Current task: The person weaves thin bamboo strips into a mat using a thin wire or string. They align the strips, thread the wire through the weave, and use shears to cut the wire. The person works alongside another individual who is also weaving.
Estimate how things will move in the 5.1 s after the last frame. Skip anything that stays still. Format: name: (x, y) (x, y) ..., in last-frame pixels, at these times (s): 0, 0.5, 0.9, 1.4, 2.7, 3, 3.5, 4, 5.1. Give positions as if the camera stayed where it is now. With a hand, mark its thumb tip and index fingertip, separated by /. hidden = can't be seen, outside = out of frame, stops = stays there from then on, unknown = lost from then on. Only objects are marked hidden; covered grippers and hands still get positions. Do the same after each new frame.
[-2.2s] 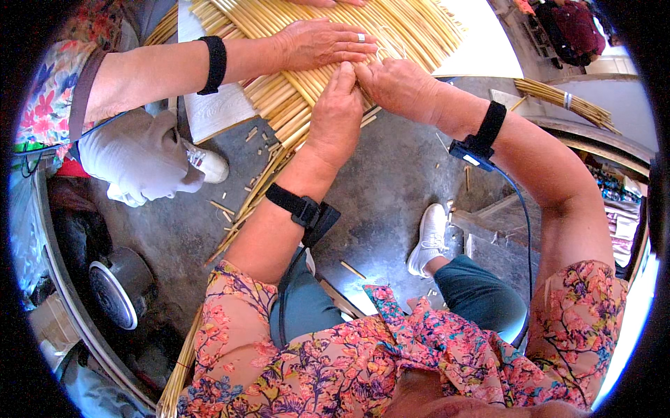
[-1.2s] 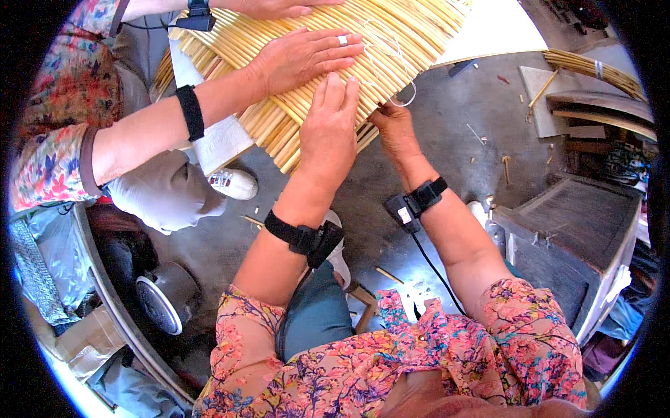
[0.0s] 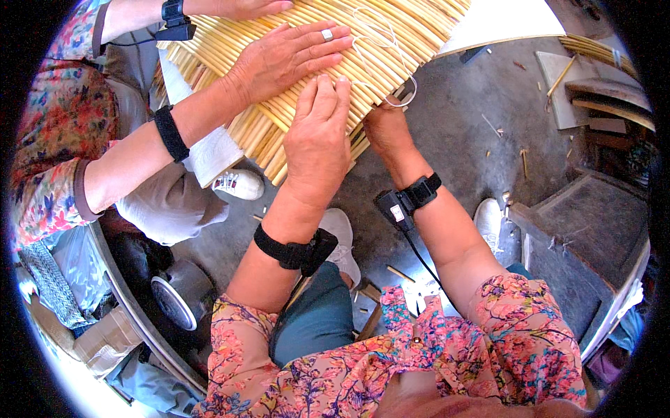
thin white string: (394, 56) (369, 64) (416, 105) (435, 115) (367, 77) stops
left hand: (333, 120)/(340, 81) (328, 127)/(339, 80) (330, 127)/(339, 79) (326, 124)/(335, 80) (314, 147)/(321, 106) (318, 148)/(333, 114) (318, 146)/(342, 119) (323, 143)/(342, 121) (322, 141)/(341, 119)
right hand: (353, 98)/(349, 76) (398, 146)/(398, 147) (494, 152)/(489, 151) (519, 138)/(519, 143) (343, 114)/(332, 114) (348, 117)/(340, 113) (339, 112)/(330, 102) (345, 116)/(336, 106) (384, 121)/(378, 112)

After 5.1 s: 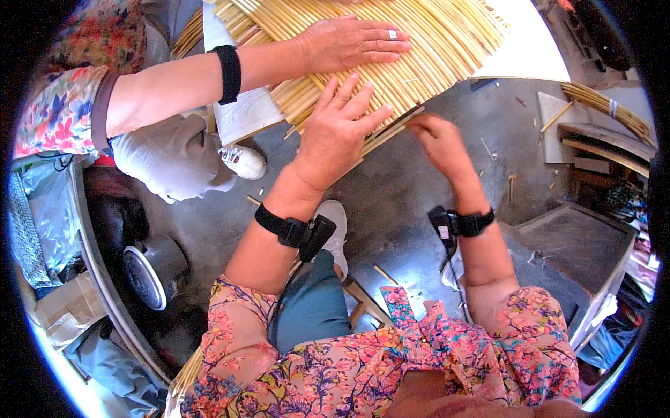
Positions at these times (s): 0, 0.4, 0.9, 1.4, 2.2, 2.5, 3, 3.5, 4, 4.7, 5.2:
thin white string: (411, 80) (401, 83) (401, 50) (395, 66) (388, 85) (388, 86) (388, 85) (386, 85) hidden hidden hidden
left hand: (365, 124)/(390, 109) (372, 118)/(390, 104) (370, 120)/(391, 107) (386, 118)/(401, 101) (375, 138)/(384, 112) (381, 135)/(386, 114) stops
right hand: (418, 122)/(413, 113) (385, 95)/(390, 85) outside/(385, 16) unknown

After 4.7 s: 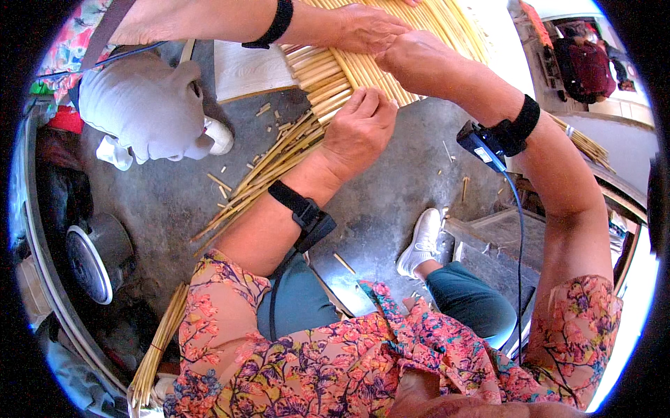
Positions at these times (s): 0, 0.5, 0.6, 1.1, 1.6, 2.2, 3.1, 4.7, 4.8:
thin white string: hidden hidden hidden hidden hidden hidden (424, 64) (405, 67) (403, 68)
left hand: (385, 118)/(392, 106) (383, 119)/(392, 103) (383, 118)/(392, 102) (321, 118)/(313, 132) (344, 96)/(343, 96) (344, 96)/(344, 98) (342, 94)/(343, 97) (336, 112)/(373, 90) (338, 112)/(375, 89)
right hand: (398, 64)/(396, 66) (397, 64)/(393, 68) (396, 65)/(393, 67) (397, 62)/(394, 65) (393, 60)/(388, 63) (386, 78)/(389, 77) (372, 92)/(358, 65) (360, 105)/(363, 93) (355, 117)/(356, 107)

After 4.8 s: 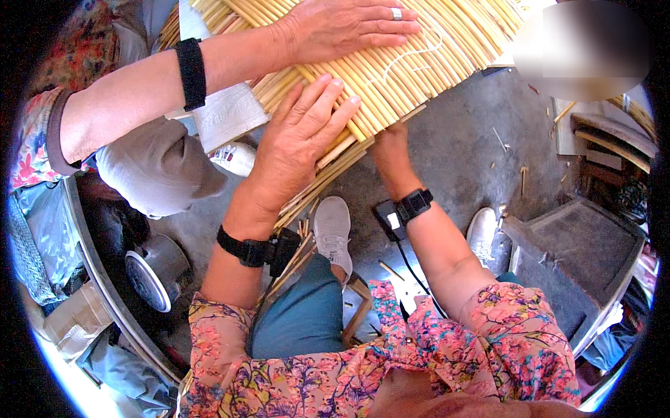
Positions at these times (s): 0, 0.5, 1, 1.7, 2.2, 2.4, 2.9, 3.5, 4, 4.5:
thin white string: (410, 54) (391, 54) (408, 131) (387, 83) stops
left hand: (326, 134)/(358, 102) (328, 133)/(347, 98) (323, 128)/(349, 100) (329, 133)/(367, 114) stops
right hand: (368, 120)/(369, 107) (467, 95)/(460, 96) (446, 126)/(443, 130) (365, 114)/(359, 101) (359, 111)/(361, 80) (357, 114)/(357, 87) (361, 116)/(357, 92) (360, 106)/(354, 94) (359, 105)/(354, 88) (366, 119)/(357, 110)

